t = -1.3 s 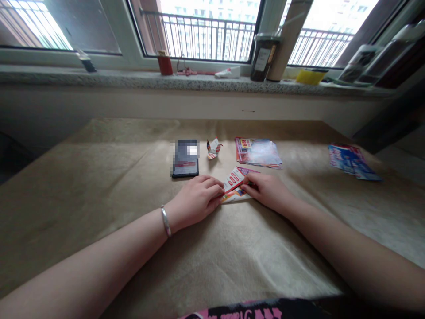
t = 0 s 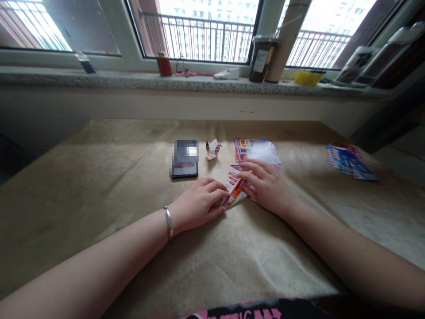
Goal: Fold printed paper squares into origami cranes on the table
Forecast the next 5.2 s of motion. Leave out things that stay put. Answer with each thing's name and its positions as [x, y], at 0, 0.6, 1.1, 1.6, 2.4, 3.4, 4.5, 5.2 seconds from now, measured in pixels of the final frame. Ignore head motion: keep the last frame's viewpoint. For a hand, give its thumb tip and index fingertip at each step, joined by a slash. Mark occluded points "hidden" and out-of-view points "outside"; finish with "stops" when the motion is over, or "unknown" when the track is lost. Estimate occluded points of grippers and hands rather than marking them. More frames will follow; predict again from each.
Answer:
left hand: [226, 209]/[231, 198] [225, 207]/[229, 202] [225, 205]/[230, 204] [222, 205]/[229, 203] [219, 209]/[232, 199] [219, 206]/[223, 205] [220, 206]/[224, 204] [216, 206]/[222, 205]
right hand: [242, 185]/[236, 177] [235, 196]/[235, 194] [236, 193]/[239, 192] [235, 190]/[240, 191] [235, 196]/[235, 196] [233, 198]/[234, 200] stops

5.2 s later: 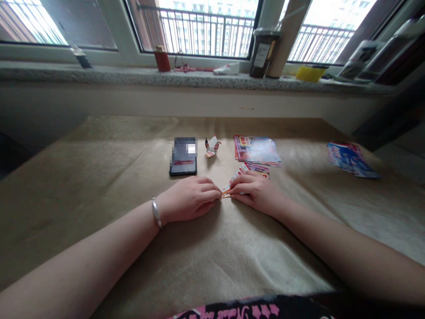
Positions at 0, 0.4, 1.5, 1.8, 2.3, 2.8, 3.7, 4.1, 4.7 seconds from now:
left hand: [215, 203]/[222, 201] [216, 203]/[225, 200] [216, 202]/[225, 199] [216, 202]/[225, 199] [213, 200]/[221, 199] [215, 199]/[222, 198] [210, 199]/[214, 201] [211, 198]/[220, 198] [210, 196]/[214, 196]
right hand: [232, 197]/[231, 197] [230, 196]/[229, 196] [231, 195]/[226, 197] [233, 195]/[231, 198] [234, 196]/[230, 198] [233, 195]/[229, 197] [238, 195]/[233, 198] [235, 194]/[232, 197] [240, 193]/[235, 196]

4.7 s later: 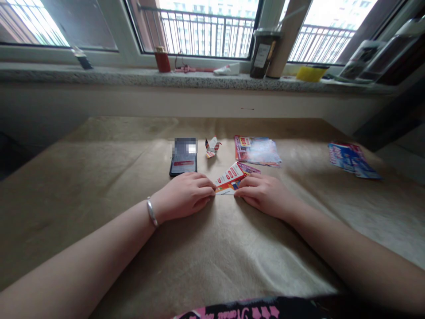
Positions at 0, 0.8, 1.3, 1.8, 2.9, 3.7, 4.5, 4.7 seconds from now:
left hand: [210, 197]/[214, 196] [215, 205]/[227, 194] [214, 205]/[227, 195] [214, 205]/[223, 196] [212, 205]/[223, 197] [212, 204]/[218, 199] [209, 204]/[210, 205] [205, 207]/[204, 208]
right hand: [241, 194]/[236, 197] [236, 193]/[232, 196] [241, 193]/[238, 197] [241, 191]/[239, 194] [252, 189]/[243, 194] [257, 188]/[252, 192] [246, 192]/[240, 196] [247, 192]/[241, 196]

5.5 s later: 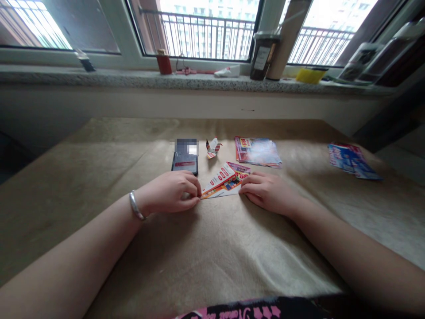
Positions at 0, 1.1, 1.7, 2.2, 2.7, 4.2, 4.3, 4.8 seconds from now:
left hand: [199, 198]/[199, 203] [215, 210]/[222, 194] [214, 210]/[224, 192] [213, 210]/[223, 192] [214, 210]/[223, 197] [208, 189]/[216, 170] [210, 192]/[218, 179] [208, 191]/[214, 189]
right hand: [246, 191]/[241, 195] [238, 188]/[232, 179] [238, 188]/[231, 170] [247, 179]/[240, 174] [242, 190]/[235, 183] [244, 186]/[236, 179] stops

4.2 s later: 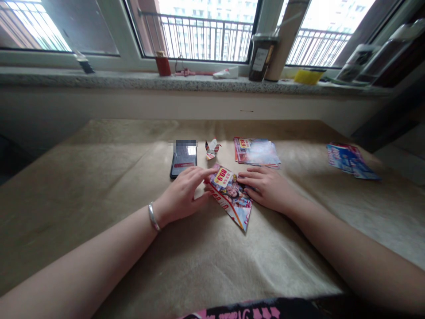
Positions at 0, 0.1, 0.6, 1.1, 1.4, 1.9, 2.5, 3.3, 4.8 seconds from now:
printed flyer paper square with red 89.9 price: [231, 192] [231, 192] [230, 190] [229, 188] [230, 188] [227, 182] [226, 180] stops
left hand: [211, 192]/[218, 173] [212, 194]/[221, 182] [211, 194]/[216, 192] [209, 193]/[214, 189] [209, 194]/[214, 189] [208, 195]/[210, 194] [208, 190]/[215, 175] [214, 210]/[226, 192] [205, 189]/[206, 178]
right hand: [245, 188]/[237, 182] [246, 188]/[238, 181] [247, 189]/[237, 184] [246, 196]/[238, 192] [247, 209]/[241, 193] [250, 197]/[240, 195] [246, 187]/[240, 184] [239, 186]/[236, 172] [247, 183]/[243, 179]

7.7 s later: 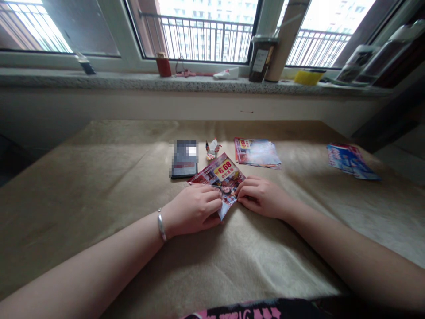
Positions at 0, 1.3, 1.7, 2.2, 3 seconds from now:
left hand: [224, 219]/[218, 211] [214, 193]/[211, 196] [211, 190]/[208, 193] [210, 189]/[206, 191] [210, 190]/[207, 188]
right hand: [240, 200]/[239, 203] [240, 195]/[237, 195] [238, 196]/[231, 196] [235, 196]/[228, 196] [235, 195]/[227, 194]

